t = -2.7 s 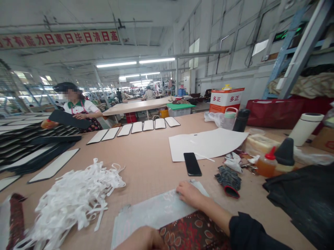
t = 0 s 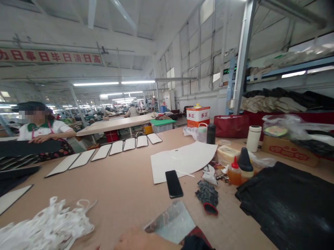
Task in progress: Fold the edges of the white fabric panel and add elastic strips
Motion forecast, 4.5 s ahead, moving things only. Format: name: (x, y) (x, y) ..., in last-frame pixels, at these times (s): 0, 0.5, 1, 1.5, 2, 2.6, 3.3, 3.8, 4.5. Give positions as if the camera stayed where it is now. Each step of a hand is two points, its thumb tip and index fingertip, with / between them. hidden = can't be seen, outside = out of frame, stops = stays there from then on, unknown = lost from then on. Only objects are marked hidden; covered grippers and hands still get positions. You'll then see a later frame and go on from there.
white elastic strip: hidden hidden (111, 217) (154, 200) (173, 195) (166, 208) (142, 222) (131, 245) (131, 247)
right hand: outside outside (120, 207)/(120, 211) (156, 195)/(159, 197) (184, 182)/(185, 184) (172, 211)/(169, 209) (169, 232)/(167, 233) (165, 223)/(166, 230) (163, 224)/(164, 230)

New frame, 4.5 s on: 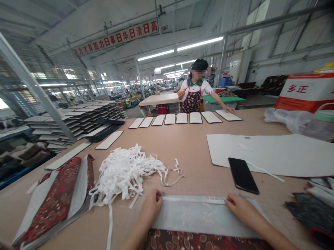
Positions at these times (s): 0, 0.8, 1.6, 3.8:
white elastic strip: (193, 199) (195, 197) (199, 198) (208, 197)
left hand: (159, 200)/(161, 198) (164, 202)/(167, 203) (171, 206)/(182, 198) (173, 202)/(177, 204)
right hand: (227, 201)/(229, 207) (228, 197)/(229, 202) (230, 197)/(229, 201) (261, 207)/(249, 205)

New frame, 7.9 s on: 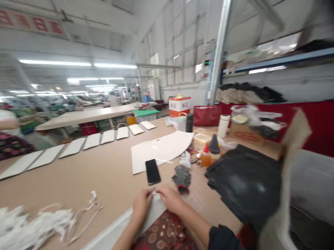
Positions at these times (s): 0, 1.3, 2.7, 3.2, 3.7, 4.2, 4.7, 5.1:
brown floral fabric panel with white edge: (151, 226) (151, 225) (145, 228) (136, 238) outside outside outside outside
white elastic strip: (123, 221) (109, 227) (109, 230) (95, 240) (95, 240) hidden hidden hidden
left hand: (150, 196)/(150, 195) (146, 199)/(150, 193) (142, 199)/(144, 201) (132, 212)/(135, 215) (114, 227)/(118, 232) outside outside outside
right hand: (160, 194)/(154, 193) (153, 189)/(151, 190) (151, 193)/(146, 195) (147, 203)/(145, 203) (132, 216)/(131, 218) (124, 223)/(121, 226) (96, 242)/(96, 246) (119, 235)/(118, 237)

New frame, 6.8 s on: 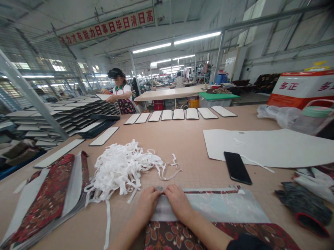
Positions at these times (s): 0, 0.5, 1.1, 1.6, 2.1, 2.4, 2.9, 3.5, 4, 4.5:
brown floral fabric panel with white edge: (204, 219) (205, 220) (197, 222) (192, 221) (193, 221) (192, 221) (191, 221) (201, 221) (213, 248) hidden
red and teal floral fabric panel with white edge: hidden hidden hidden hidden hidden hidden hidden hidden (211, 212) (210, 223)
left hand: (159, 196)/(163, 196) (159, 198)/(163, 196) (157, 195)/(156, 194) (156, 194)/(154, 188) (157, 196)/(158, 198) (157, 199)/(161, 193) (158, 198)/(161, 194) (159, 195)/(164, 193) (176, 219)/(176, 224) (190, 202)/(193, 199)
right hand: (166, 195)/(164, 195) (172, 202)/(170, 201) (173, 196)/(170, 196) (165, 190)/(159, 188) (163, 188)/(159, 190) (161, 187)/(158, 188) (164, 187)/(161, 189) (175, 194)/(173, 194) (250, 238)/(248, 236) (210, 195)/(208, 194)

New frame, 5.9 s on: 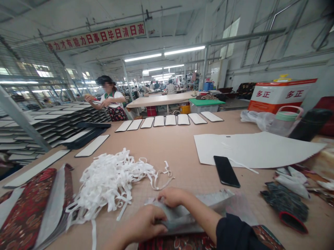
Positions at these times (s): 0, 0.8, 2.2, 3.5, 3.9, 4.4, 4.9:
red and teal floral fabric panel with white edge: (190, 221) (198, 231) stops
white elastic strip: hidden (172, 182) (193, 197) (182, 199) (185, 198) (176, 198) (190, 196)
left hand: (162, 227)/(165, 227) (172, 183)/(173, 183) (167, 209)/(166, 212) (155, 207)/(158, 207) (157, 212)/(170, 201) (192, 204)/(196, 199) (198, 200)/(206, 193)

